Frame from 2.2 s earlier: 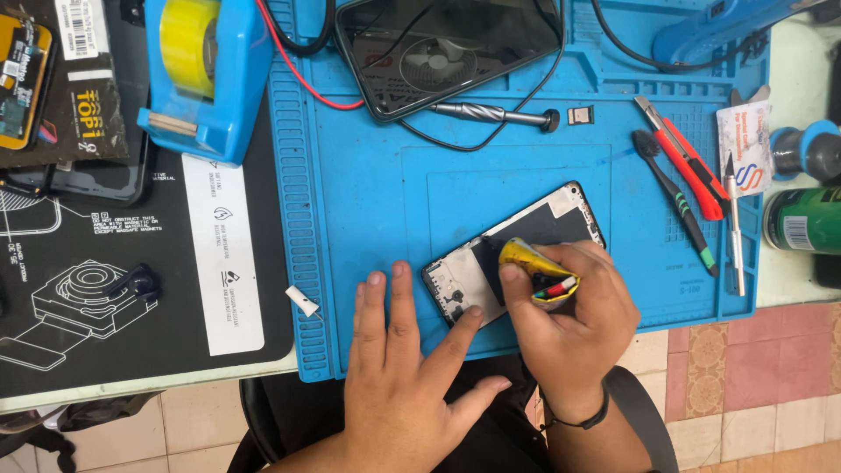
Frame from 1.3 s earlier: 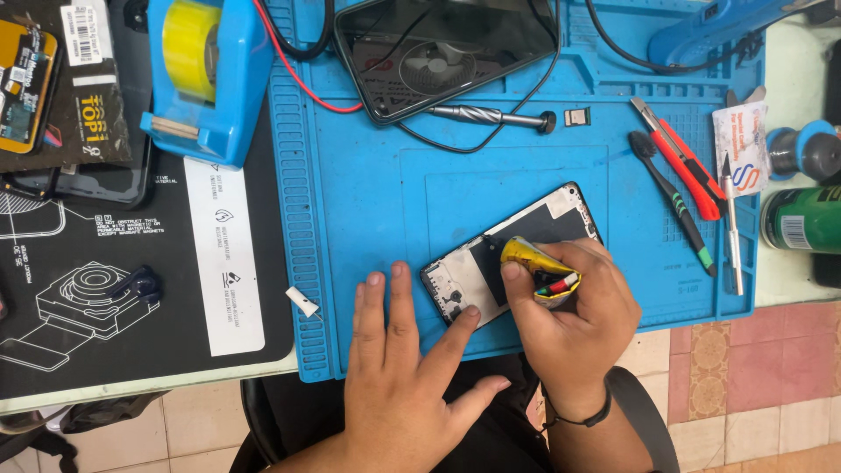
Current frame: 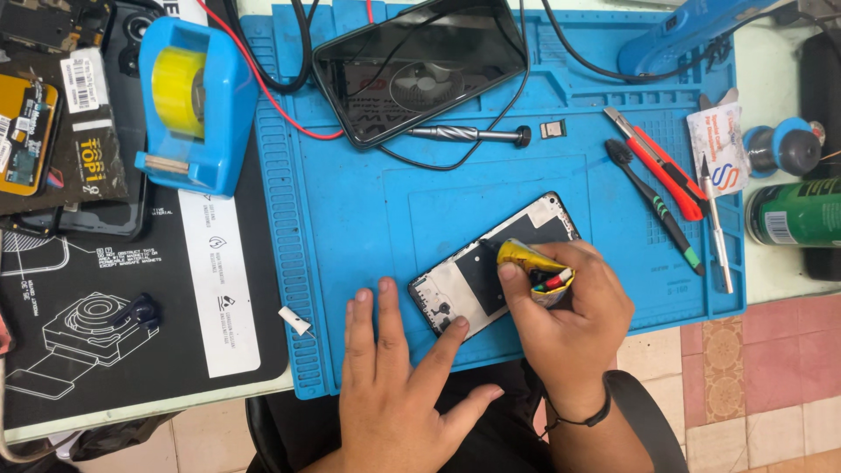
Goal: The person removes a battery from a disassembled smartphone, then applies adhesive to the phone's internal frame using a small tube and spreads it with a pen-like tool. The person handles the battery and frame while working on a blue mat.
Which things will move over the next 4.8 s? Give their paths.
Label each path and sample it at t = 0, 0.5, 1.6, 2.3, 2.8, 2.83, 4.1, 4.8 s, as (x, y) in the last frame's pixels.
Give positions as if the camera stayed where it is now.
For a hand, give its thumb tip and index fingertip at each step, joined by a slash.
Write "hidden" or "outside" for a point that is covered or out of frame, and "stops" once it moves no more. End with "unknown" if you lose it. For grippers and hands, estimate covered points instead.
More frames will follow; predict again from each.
yellow adhesive tube: (534, 264) (545, 255) (551, 252) (559, 245) (561, 244) (560, 243) (580, 234) (584, 231)
right hand: (511, 262)/(544, 247) (519, 255)/(553, 242) (527, 251)/(557, 237) (536, 243)/(567, 229) (538, 242)/(568, 229) (538, 243)/(568, 230) (551, 232)/(580, 220) (558, 226)/(588, 219)

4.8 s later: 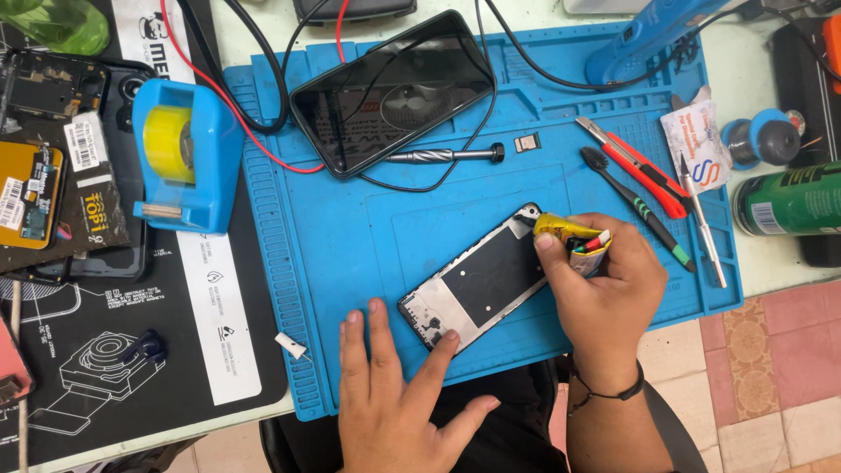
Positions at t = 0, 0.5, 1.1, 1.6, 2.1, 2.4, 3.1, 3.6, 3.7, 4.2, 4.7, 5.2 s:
yellow adhesive tube: (570, 236) (573, 235) (580, 228) (579, 228) (701, 238) (700, 257) (531, 358) (518, 354) (520, 356) (517, 362) (514, 356) (510, 376)
small white tube cap: (290, 346) (290, 346) (290, 346) (290, 346) (290, 346) (299, 339) (389, 391) (394, 415) (396, 417) (394, 419) (397, 411) (439, 417)
left hand: (492, 405)/(449, 340) (492, 406)/(449, 341) (492, 407)/(449, 340) (490, 403)/(447, 338) (417, 410)/(386, 370) (285, 368)/(285, 323) (407, 406)/(388, 388) (415, 419)/(384, 412) (414, 420)/(383, 413) (412, 420)/(384, 415) (415, 414)/(386, 408) (439, 432)/(426, 419)
right hand: (545, 234)/(574, 225) (548, 232)/(577, 222) (554, 225)/(584, 216) (557, 224)/(585, 219) (728, 248)/(701, 231) (717, 269)/(695, 263) (505, 382)/(516, 327) (497, 374)/(501, 319) (498, 375)/(500, 319) (493, 383)/(497, 327) (493, 377)/(497, 324) (481, 397)/(488, 352)

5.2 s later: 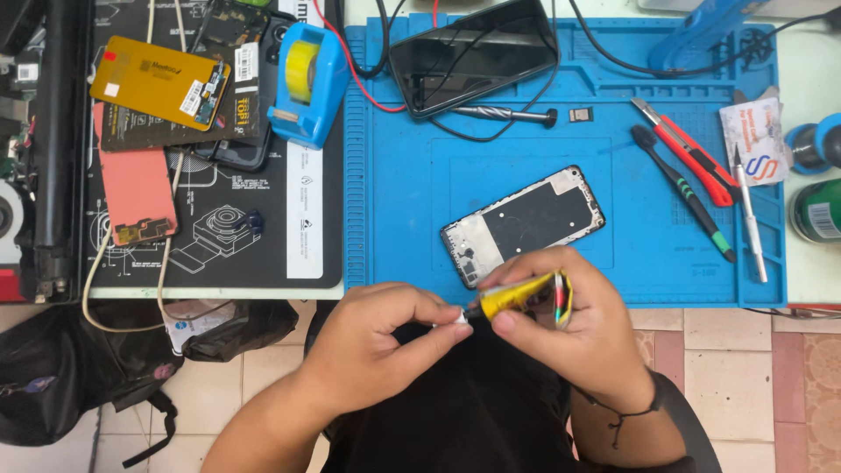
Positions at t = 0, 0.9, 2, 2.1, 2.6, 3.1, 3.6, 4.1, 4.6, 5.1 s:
yellow adhesive tube: (526, 298) (363, 141) stops
small white tube cap: (459, 318) hidden (319, 179) stops
silver precision knife: (750, 215) (750, 215) (772, 199) (760, 236) (552, 339) (569, 379) (677, 299) (667, 282) (663, 274) (684, 232)
left hand: (456, 333)/(447, 320) (356, 176)/(334, 138) (396, 298)/(380, 259) (410, 323)/(396, 280) (517, 328)/(522, 307) (463, 331)/(475, 326) (575, 346)/(548, 270) (596, 347)/(548, 249) (592, 352)/(545, 256) (592, 352)/(544, 256)
right hand: (498, 317)/(511, 279) (617, 213)/(636, 181) (769, 233)/(773, 219) (767, 263)/(774, 239) (591, 377)/(580, 375) (544, 404)/(553, 362) (642, 279)/(664, 277) (642, 258)/(653, 271) (639, 250)/(649, 263) (653, 217)/(664, 220)

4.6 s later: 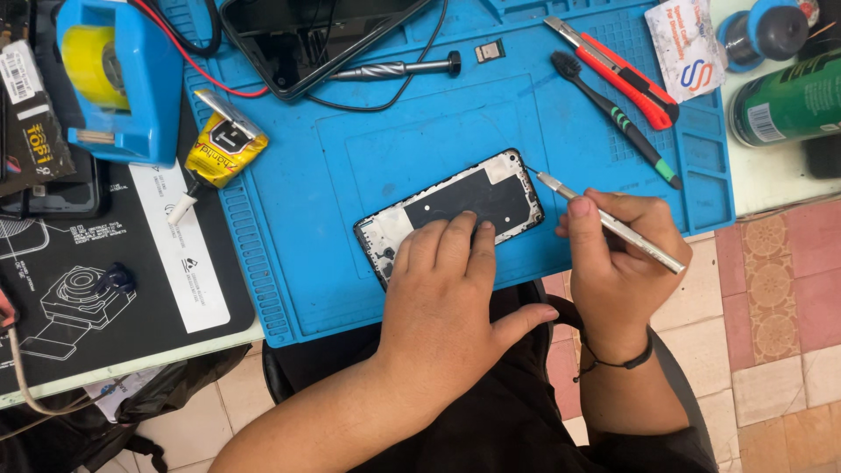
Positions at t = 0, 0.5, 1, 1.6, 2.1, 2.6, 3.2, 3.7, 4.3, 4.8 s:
silver precision knife: (608, 221) (622, 169) (625, 103) (619, 115) (612, 116) (590, 123) (576, 130) (555, 132) stops
right hand: (580, 197)/(592, 209) (588, 158)/(600, 157) (599, 114)/(600, 106) (598, 119)/(600, 113) (594, 120)/(595, 113) (571, 138)/(571, 122) (558, 142)/(558, 126) (534, 143)/(535, 130) (543, 144)/(542, 131) (537, 145)/(535, 131)

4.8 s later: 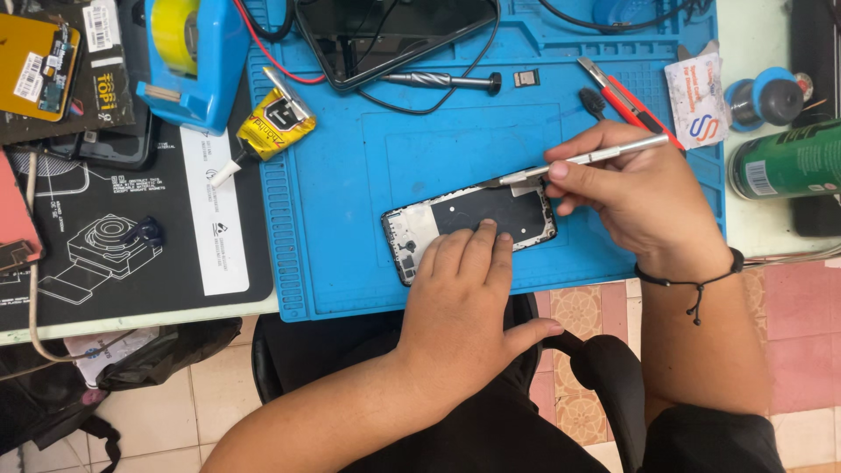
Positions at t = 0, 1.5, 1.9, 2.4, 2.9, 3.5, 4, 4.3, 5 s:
silver precision knife: (577, 160) (575, 168) (563, 174) (555, 175) (580, 173) (557, 174) (534, 177) (518, 179) (493, 184)
left hand: (557, 335)/(503, 236) (555, 337)/(504, 237) (556, 337)/(503, 237) (556, 337)/(503, 237) (556, 338)/(504, 236) (557, 341)/(507, 237) (559, 339)/(505, 236) (560, 342)/(507, 240) (566, 350)/(514, 236)
right hand: (556, 168)/(555, 155) (557, 165)/(560, 167) (547, 174)/(548, 174) (541, 174)/(542, 174) (563, 172)/(563, 171) (544, 174)/(543, 172) (521, 177)/(520, 173) (503, 181)/(504, 175) (478, 190)/(479, 182)

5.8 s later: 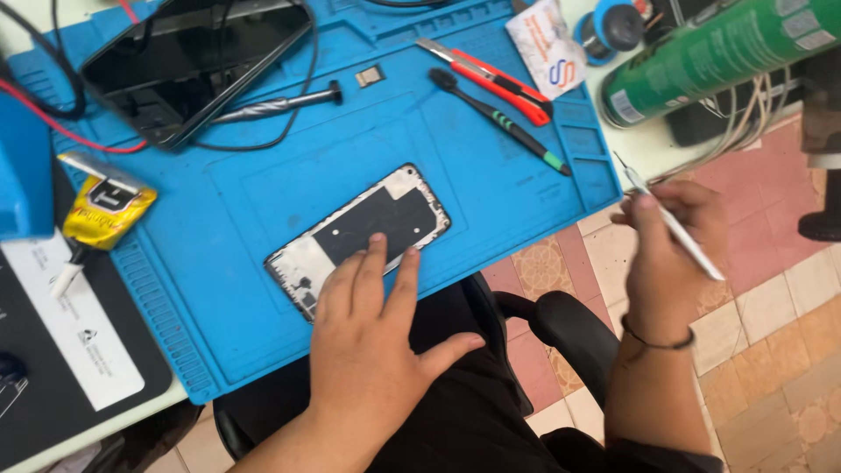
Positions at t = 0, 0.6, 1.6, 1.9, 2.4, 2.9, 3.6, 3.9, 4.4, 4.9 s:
silver precision knife: (669, 219) (624, 232) (562, 116) (466, 104) (429, 119) (431, 110) (533, 149) (531, 177) (737, 209) (687, 201)
left hand: (477, 344)/(409, 254) (475, 345)/(405, 259) (388, 232)/(350, 125) (392, 246)/(346, 108) (393, 250)/(326, 83) (395, 249)/(327, 87) (396, 247)/(332, 86) (396, 247)/(333, 88) (391, 247)/(337, 96) (393, 249)/(339, 105)
right hand: (643, 200)/(659, 200) (601, 207)/(616, 206) (519, 155)/(520, 149) (446, 155)/(454, 149) (420, 175)/(430, 167) (421, 167)/(432, 162) (488, 175)/(512, 175) (504, 181)/(522, 189) (745, 191)/(716, 205) (686, 176)/(673, 189)

